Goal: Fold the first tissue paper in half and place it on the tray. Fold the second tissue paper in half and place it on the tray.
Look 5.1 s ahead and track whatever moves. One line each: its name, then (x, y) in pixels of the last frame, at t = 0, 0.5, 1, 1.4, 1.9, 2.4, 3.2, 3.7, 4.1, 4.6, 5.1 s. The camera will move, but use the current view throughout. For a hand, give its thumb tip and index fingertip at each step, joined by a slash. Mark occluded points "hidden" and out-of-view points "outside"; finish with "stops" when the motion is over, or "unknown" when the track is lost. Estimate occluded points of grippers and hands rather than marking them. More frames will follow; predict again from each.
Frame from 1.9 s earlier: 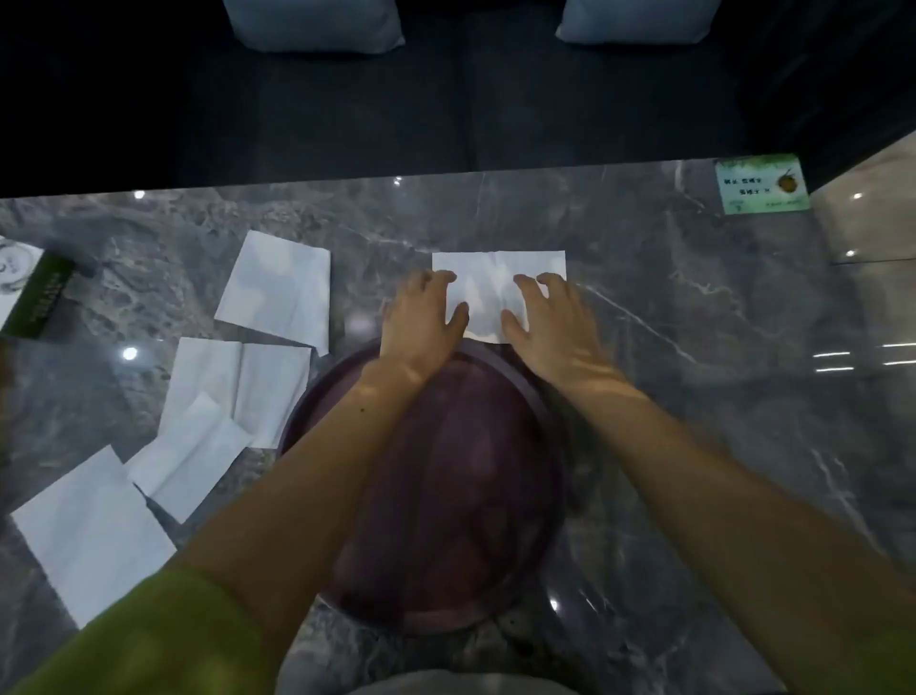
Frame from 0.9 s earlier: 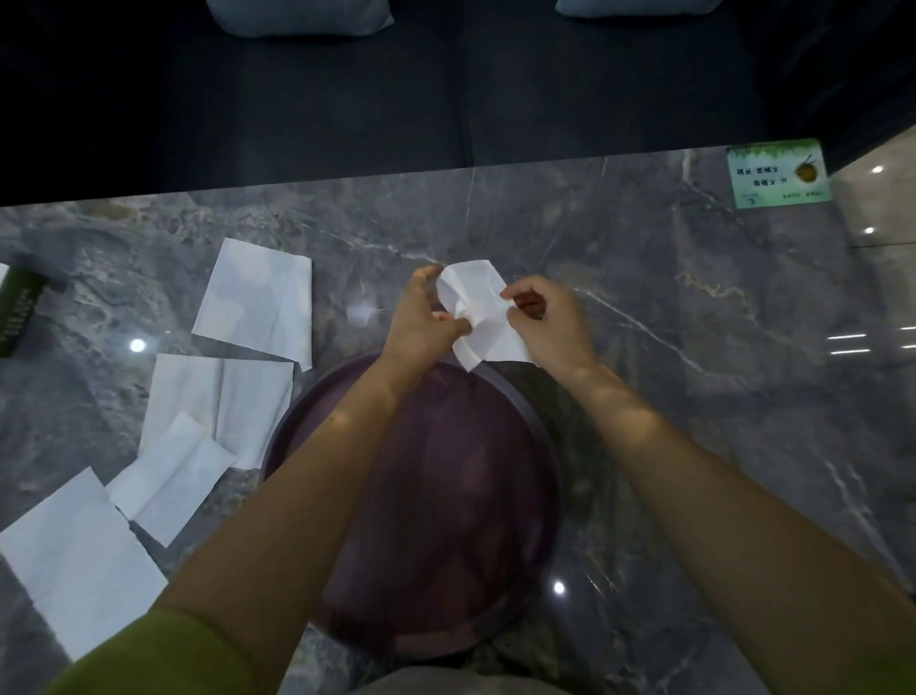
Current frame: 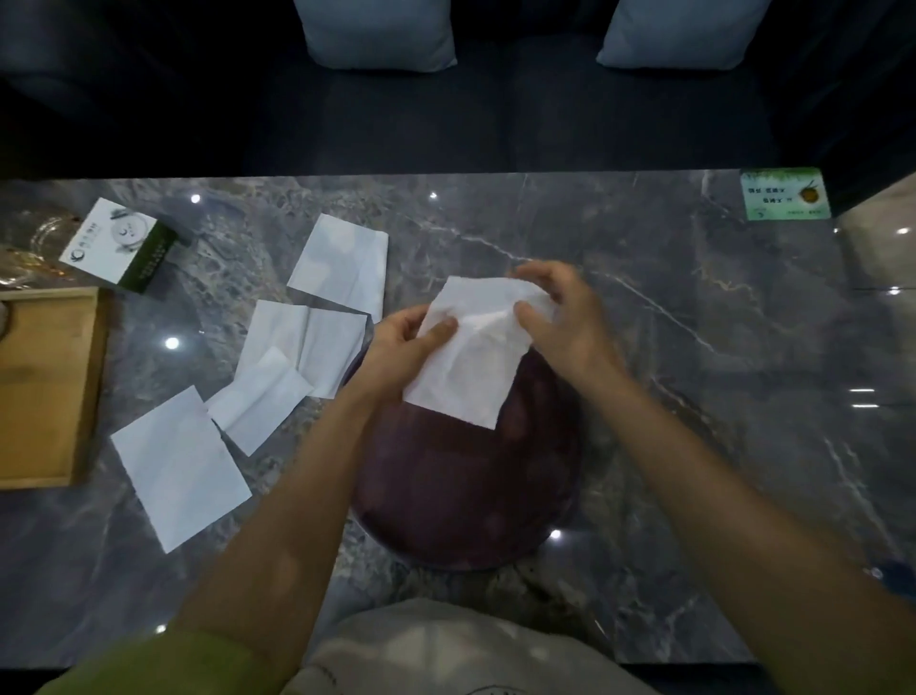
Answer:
white tissue paper: (477, 345) (432, 363) (436, 362) (437, 358) (437, 359) (455, 380) (456, 362) stops
left hand: (450, 321)/(452, 313) (412, 353)/(411, 334) (395, 349)/(392, 325) (391, 350)/(394, 338) (386, 342)/(393, 348) (420, 375)/(404, 351) (426, 371)/(417, 338) (436, 381)/(433, 342) (362, 300)/(350, 279) (354, 290)/(323, 276) (342, 290)/(336, 285)
right hand: (516, 307)/(521, 277) (478, 342)/(479, 324) (466, 363)/(468, 323) (466, 363)/(462, 334) (471, 350)/(471, 344) (483, 376)/(490, 356) (490, 364)/(488, 333) (474, 377)/(468, 340) (412, 298)/(415, 261) (364, 246)/(370, 212) (367, 248)/(377, 241)

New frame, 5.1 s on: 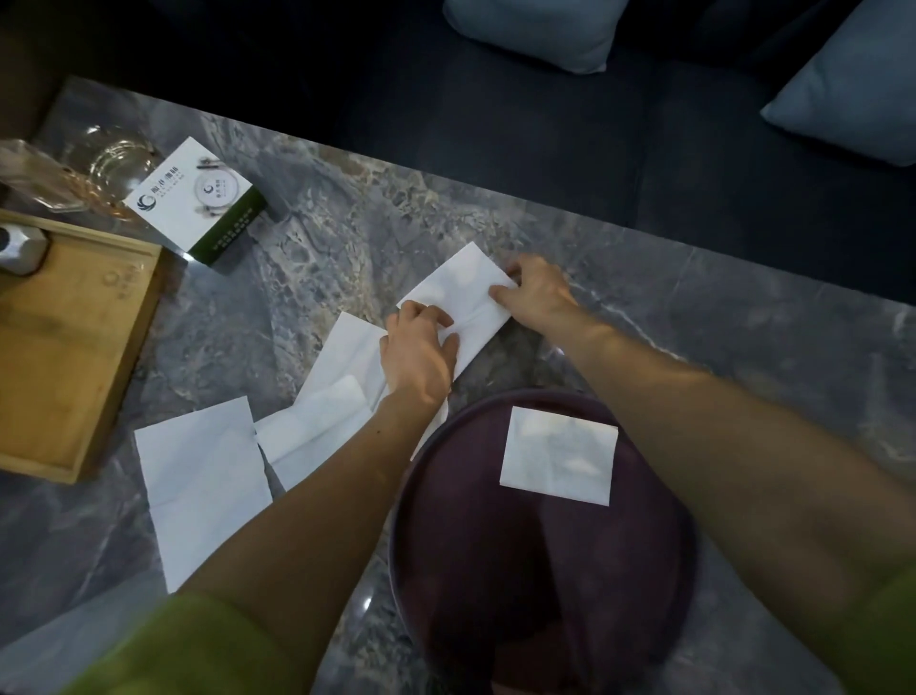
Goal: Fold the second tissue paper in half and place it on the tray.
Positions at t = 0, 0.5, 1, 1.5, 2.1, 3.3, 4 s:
white tissue paper: (459, 301) (504, 324) (576, 416) (608, 475) (628, 472) (635, 490) (606, 502)
left hand: (451, 330)/(443, 319) (462, 342)/(461, 338) (534, 418)/(509, 362) (564, 463)/(563, 424) (578, 471)/(584, 445) (589, 465)/(580, 451) (565, 494)/(550, 451)
right hand: (494, 287)/(503, 280) (545, 296)/(547, 307) (638, 386)/(631, 379) (670, 477)/(679, 446) (672, 502)/(727, 424) (684, 484)/(693, 479) (656, 493)/(664, 473)

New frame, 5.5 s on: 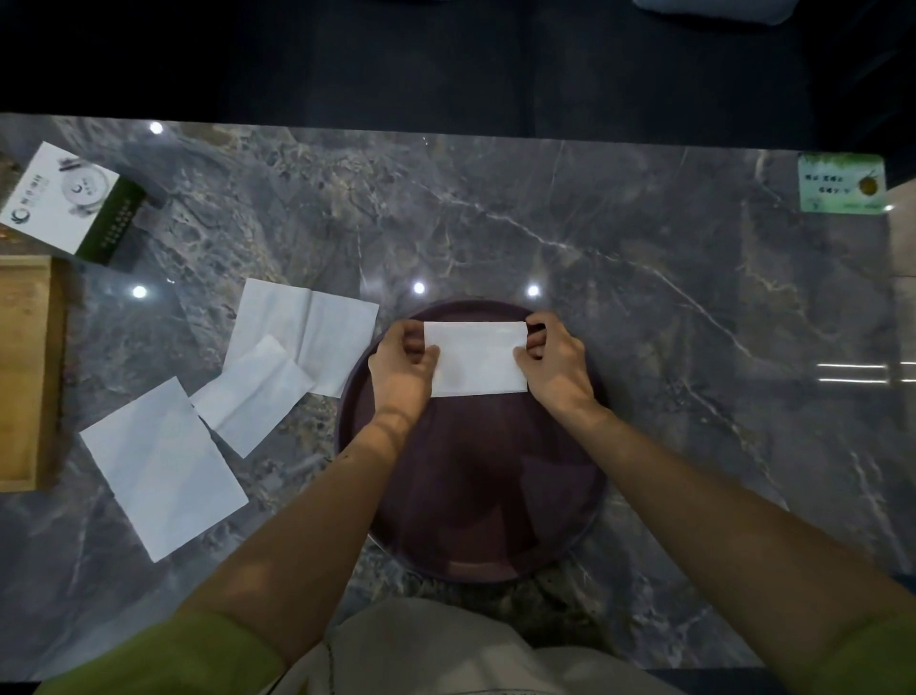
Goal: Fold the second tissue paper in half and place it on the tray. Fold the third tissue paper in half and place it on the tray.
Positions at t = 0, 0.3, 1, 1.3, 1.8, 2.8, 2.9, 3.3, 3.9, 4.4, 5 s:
white tissue paper: (305, 332) (305, 332) (305, 332) (305, 332) (305, 332) (306, 334) (309, 333) (291, 323) (299, 314) (394, 379) (456, 457)
left hand: (431, 347)/(423, 331) (436, 350)/(424, 331) (458, 372)/(459, 325) (459, 378)/(458, 330) (397, 355)/(397, 331) (296, 335)/(266, 317) (294, 333)/(273, 321) (286, 331)/(263, 311) (261, 315)/(285, 318) (345, 386)/(363, 367) (397, 444)/(414, 416)
right hand: (521, 347)/(529, 322) (522, 346)/(527, 325) (495, 371)/(494, 329) (500, 377)/(495, 333) (471, 355)/(467, 308) (305, 306)/(315, 287) (305, 304)/(316, 292) (287, 294)/(294, 295) (324, 298)/(328, 289) (446, 347)/(446, 361) (515, 434)/(500, 417)

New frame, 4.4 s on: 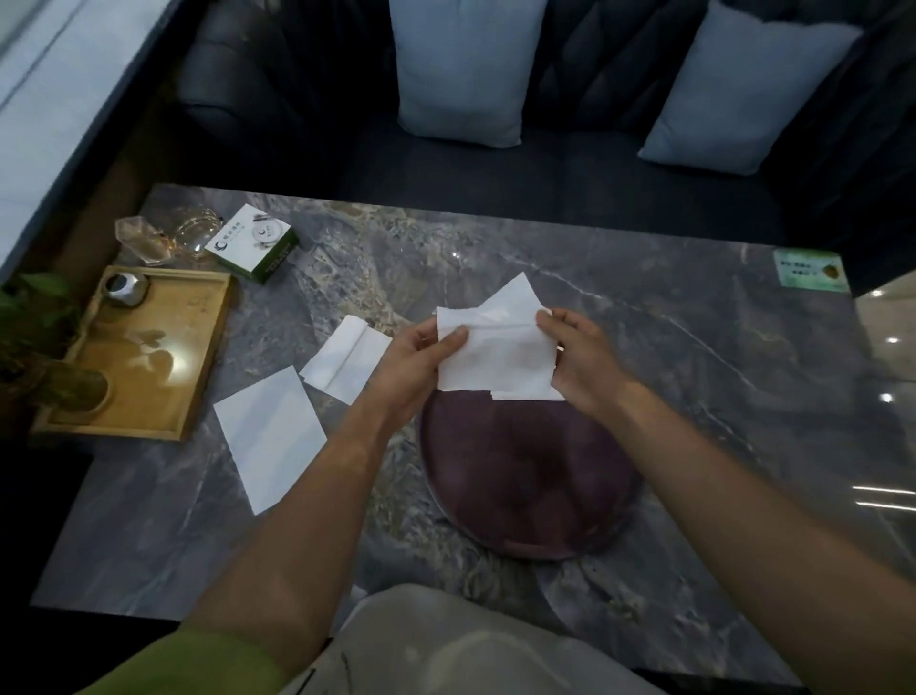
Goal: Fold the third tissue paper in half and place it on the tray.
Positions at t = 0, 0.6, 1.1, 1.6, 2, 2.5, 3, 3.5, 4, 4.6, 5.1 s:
white tissue paper: (498, 337) (539, 393) (521, 343) (513, 337) (520, 336) (531, 354) (533, 388) (536, 421) (538, 380) (533, 368) (531, 370)
left hand: (466, 337)/(477, 328) (501, 374)/(511, 361) (461, 332)/(483, 317) (439, 328)/(468, 331) (450, 314)/(477, 317) (492, 333)/(490, 289) (490, 379)/(487, 360) (495, 406)/(495, 401) (500, 373)/(496, 367) (500, 361)/(498, 356) (497, 358)/(485, 353)
right hand: (536, 316)/(536, 322) (583, 376)/(573, 361) (575, 349)/(559, 325) (583, 346)/(558, 344) (601, 337)/(564, 336) (610, 296)/(593, 284) (572, 384)/(581, 358) (570, 419)/(573, 411) (565, 376)/(575, 370) (566, 361)/(569, 355) (561, 365)/(569, 354)

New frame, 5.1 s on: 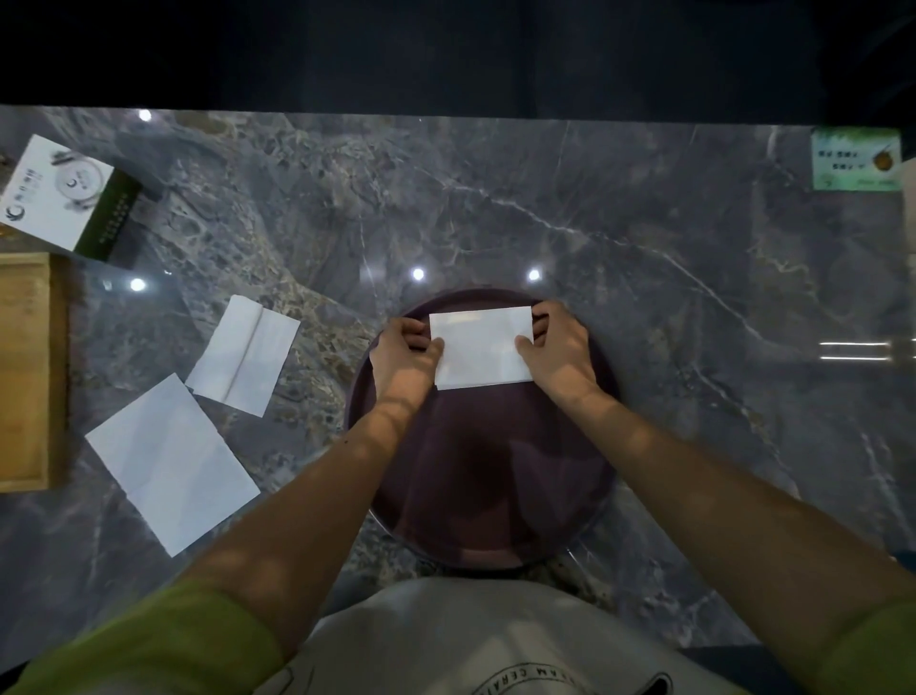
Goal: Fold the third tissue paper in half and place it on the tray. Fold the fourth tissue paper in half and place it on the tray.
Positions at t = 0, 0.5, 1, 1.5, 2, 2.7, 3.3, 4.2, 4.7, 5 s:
white tissue paper: (243, 355) (243, 355) (243, 355) (243, 355) (243, 355) (243, 355) (244, 351) (236, 387) (271, 395) (341, 436)
left hand: (437, 338)/(422, 331) (465, 359)/(462, 311) (459, 362)/(455, 314) (459, 357)/(449, 308) (353, 388)/(330, 350) (201, 401)/(170, 381) (233, 371)/(206, 351) (193, 373)/(206, 383) (233, 388)/(239, 394) (291, 392)/(290, 408)
right hand: (520, 337)/(531, 320) (506, 357)/(509, 314) (513, 362)/(512, 317) (520, 358)/(520, 309) (433, 373)/(432, 313) (244, 373)/(245, 325) (254, 340)/(256, 295) (246, 372)/(247, 347) (301, 373)/(312, 383) (364, 397)/(373, 376)

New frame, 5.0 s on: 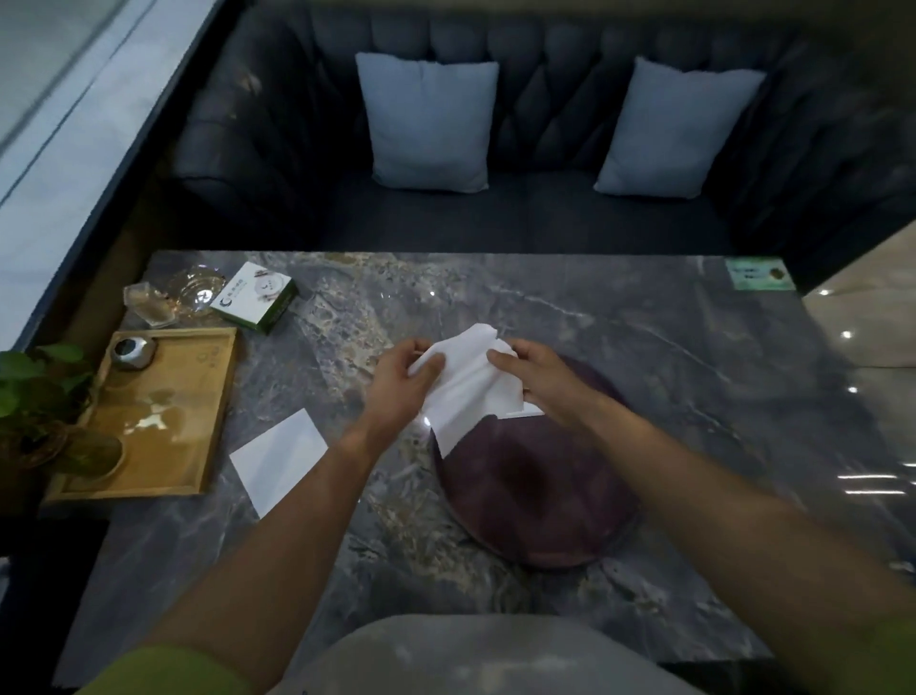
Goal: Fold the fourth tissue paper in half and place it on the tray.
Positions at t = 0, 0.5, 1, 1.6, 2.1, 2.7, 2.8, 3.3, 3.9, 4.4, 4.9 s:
white tissue paper: (467, 384) (525, 375) (563, 390) (569, 408) (550, 407) (547, 399) (546, 395) (552, 376) (546, 359) (551, 367) (553, 378)
left hand: (440, 355)/(440, 362) (500, 339)/(497, 342) (530, 365)/(519, 360) (526, 395)/(529, 394) (508, 399)/(511, 378) (497, 383)/(509, 367) (495, 376)/(510, 360) (487, 364)/(505, 364) (471, 350)/(501, 354) (471, 342)/(504, 361) (480, 323)/(508, 321)
right hand: (485, 352)/(480, 357) (545, 352)/(532, 354) (587, 356)/(573, 357) (594, 380)/(577, 358) (585, 392)/(566, 359) (588, 380)/(567, 355) (589, 378)/(568, 351) (589, 357)/(571, 342) (600, 354)/(579, 352) (611, 342)/(595, 348) (593, 357)/(589, 344)

